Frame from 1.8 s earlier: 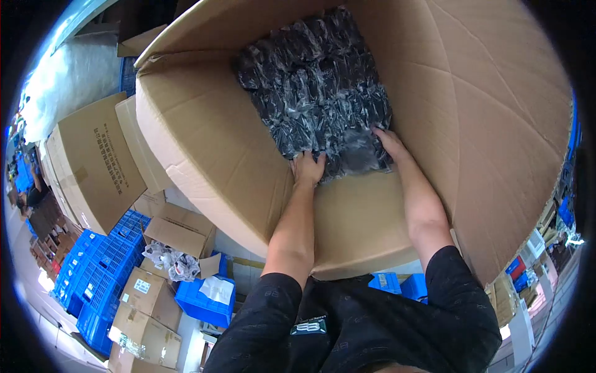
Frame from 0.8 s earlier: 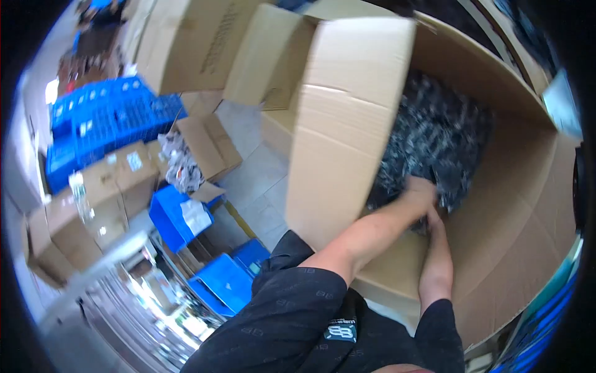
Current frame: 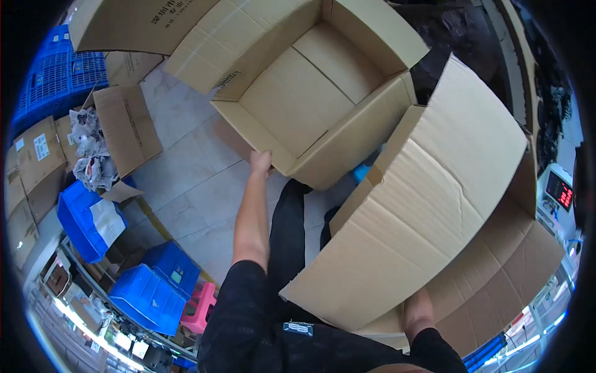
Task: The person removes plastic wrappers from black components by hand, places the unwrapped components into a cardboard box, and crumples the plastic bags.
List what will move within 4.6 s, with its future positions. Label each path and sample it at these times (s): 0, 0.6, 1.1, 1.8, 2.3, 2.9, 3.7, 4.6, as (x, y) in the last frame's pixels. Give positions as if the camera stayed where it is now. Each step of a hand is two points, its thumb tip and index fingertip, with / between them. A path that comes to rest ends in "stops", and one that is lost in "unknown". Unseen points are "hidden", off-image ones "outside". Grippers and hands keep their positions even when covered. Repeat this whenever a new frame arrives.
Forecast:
open cardboard box with torn taped flap: (312, 93) (119, 246) hidden outside (436, 339) (436, 346) stops
bundle of plastic-wrapped black components: (399, 265) (395, 300) hidden hidden hidden (401, 289) (371, 246) outside
left hand: (269, 149)/(263, 146) (164, 325)/(157, 315) outside outside outside (417, 256)/(403, 244) (371, 245)/(353, 223) outside
right hand: (416, 299)/(411, 295) (421, 295)/(427, 283) outside outside (417, 367)/(427, 364) (433, 343)/(432, 330) (389, 235)/(375, 232) (472, 354)/(476, 350)

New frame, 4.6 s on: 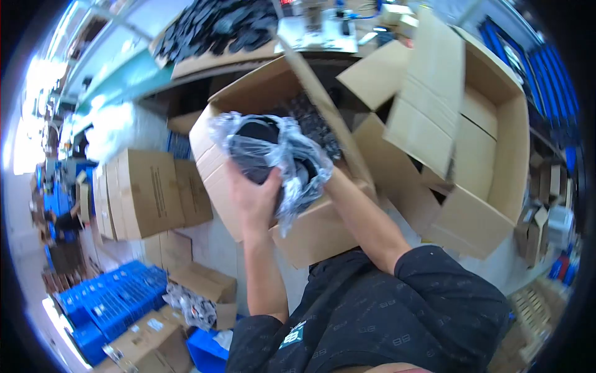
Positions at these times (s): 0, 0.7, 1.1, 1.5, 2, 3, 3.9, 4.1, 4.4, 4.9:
bundle of plastic-wrapped black components: (275, 163) (498, 154) (487, 154) (477, 147) (465, 147) (475, 142) (475, 142) (475, 142) (467, 139) (463, 137)
wad of clear plastic bags: hidden hidden hidden hidden (518, 189) (499, 199) (489, 171) (487, 197) (485, 195) (487, 188)
left hand: (278, 168)/(239, 151) (507, 154)/(496, 137) (500, 133)/(490, 131) (483, 160)/(481, 149) (462, 177)/(459, 170) (490, 182)/(486, 188) (484, 157)/(482, 157) (483, 179)/(490, 178) (486, 201)/(476, 183) (484, 188)/(491, 182)
right hand: (282, 136)/(265, 138) (523, 167)/(513, 151) (507, 170)/(500, 170) (508, 169)/(507, 168) (522, 180)/(521, 184) (505, 208)/(509, 192) (475, 199)/(473, 195) (483, 192)/(484, 191) (483, 160)/(481, 151) (487, 157)/(488, 153)

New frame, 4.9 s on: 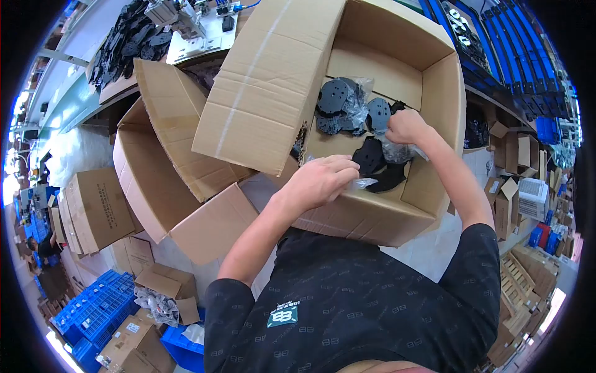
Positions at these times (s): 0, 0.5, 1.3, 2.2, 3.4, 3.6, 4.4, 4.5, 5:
bundle of plastic-wrapped black components: (357, 114) (356, 123) (390, 134) (383, 129) (383, 129) (383, 129) hidden hidden hidden
wad of clear plastic bags: (354, 182) (332, 188) (372, 170) (405, 174) (205, 286) (203, 283) (162, 204) (165, 188) (205, 196)
left hand: (350, 181)/(360, 173) (334, 162)/(321, 166) (385, 139)/(377, 123) (415, 171)/(401, 165) (213, 285)/(206, 255) (203, 270)/(197, 253) (162, 200)/(163, 191) (163, 179)/(166, 178) (201, 192)/(198, 194)
right hand: (392, 134)/(396, 128) (376, 119)/(374, 113) (418, 160)/(416, 154) (459, 209)/(469, 207) (199, 283)/(189, 280) (220, 303)/(189, 292) (171, 219)/(156, 187) (173, 176)/(177, 161) (222, 150)/(237, 135)

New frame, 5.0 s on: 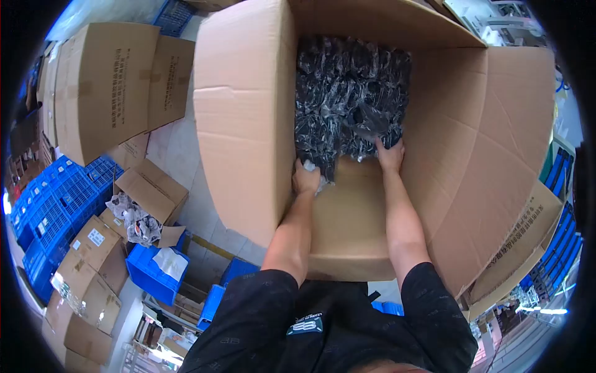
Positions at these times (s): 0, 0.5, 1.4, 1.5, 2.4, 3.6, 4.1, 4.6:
bundle of plastic-wrapped black components: (368, 133) (370, 135) (366, 138) (366, 136) (402, 148) (501, 305) (499, 268) (504, 279)
wad of clear plastic bags: (315, 174) (352, 160) (349, 156) (349, 156) (364, 175) (503, 311) (440, 356) (491, 315)
left hand: (315, 168)/(300, 159) (357, 160)/(341, 138) (355, 159)/(336, 135) (355, 157)/(338, 135) (372, 179)/(362, 141) (501, 312)/(510, 307) (436, 362)/(438, 357) (487, 320)/(494, 312)
right hand: (375, 138)/(401, 136) (376, 138)/(393, 129) (382, 132)/(388, 131) (386, 131)/(387, 131) (413, 187)/(419, 132) (497, 305)/(504, 299) (491, 276)/(496, 270) (506, 286)/(509, 282)

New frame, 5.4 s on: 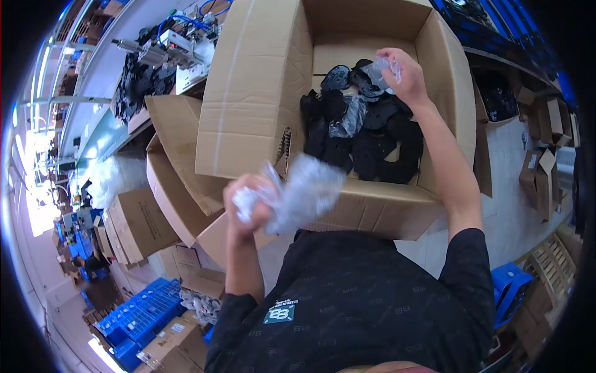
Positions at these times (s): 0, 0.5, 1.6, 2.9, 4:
bundle of plastic-wrapped black components: (359, 107) (342, 129) hidden hidden hidden
bundle of plastic-wrapped black components: hidden hidden (228, 197) (239, 202) (199, 175)
wad of clear plastic bags: (279, 198) (338, 273) (194, 236) (195, 228) (135, 241)
left hand: (270, 212)/(263, 191) (341, 289)/(340, 274) (197, 233)/(191, 228) (198, 226)/(194, 223) (146, 234)/(120, 219)
right hand: (386, 68)/(385, 58) (336, 113)/(339, 110) (224, 204)/(235, 194) (230, 196)/(232, 201) (172, 178)/(166, 173)

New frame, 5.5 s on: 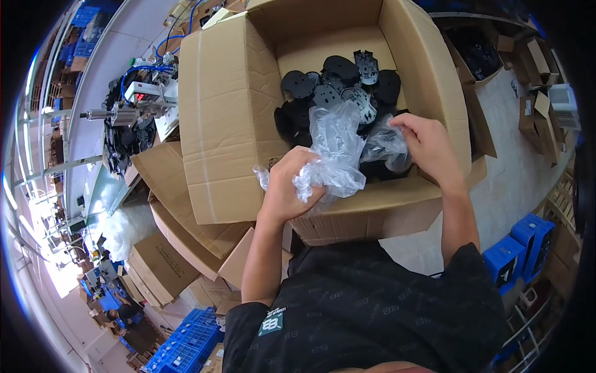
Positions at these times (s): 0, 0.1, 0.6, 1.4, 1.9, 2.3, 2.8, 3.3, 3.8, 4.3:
bundle of plastic-wrapped black components: (368, 135) (377, 135) (347, 117) (347, 117) (347, 117) (347, 117) hidden hidden hidden hidden
wad of clear plastic bags: (326, 170) (325, 174) (349, 168) (296, 199) (278, 220) (270, 236) (226, 267) (202, 296) (215, 268) (213, 267)
left hand: (321, 184)/(317, 160) (318, 190)/(315, 166) (369, 193)/(355, 159) (277, 196)/(284, 177) (262, 208)/(271, 187) (264, 243)/(270, 216) (193, 305)/(193, 289) (204, 292)/(201, 278) (218, 268)/(211, 267) (217, 267)/(208, 267)
right hand: (407, 130)/(399, 123) (409, 126)/(400, 124) (372, 152)/(365, 144) (396, 164)/(394, 145) (352, 186)/(363, 177) (294, 258)/(270, 243) (218, 273)/(217, 243) (198, 299)/(193, 294) (235, 216)/(238, 195) (224, 222)/(227, 202)

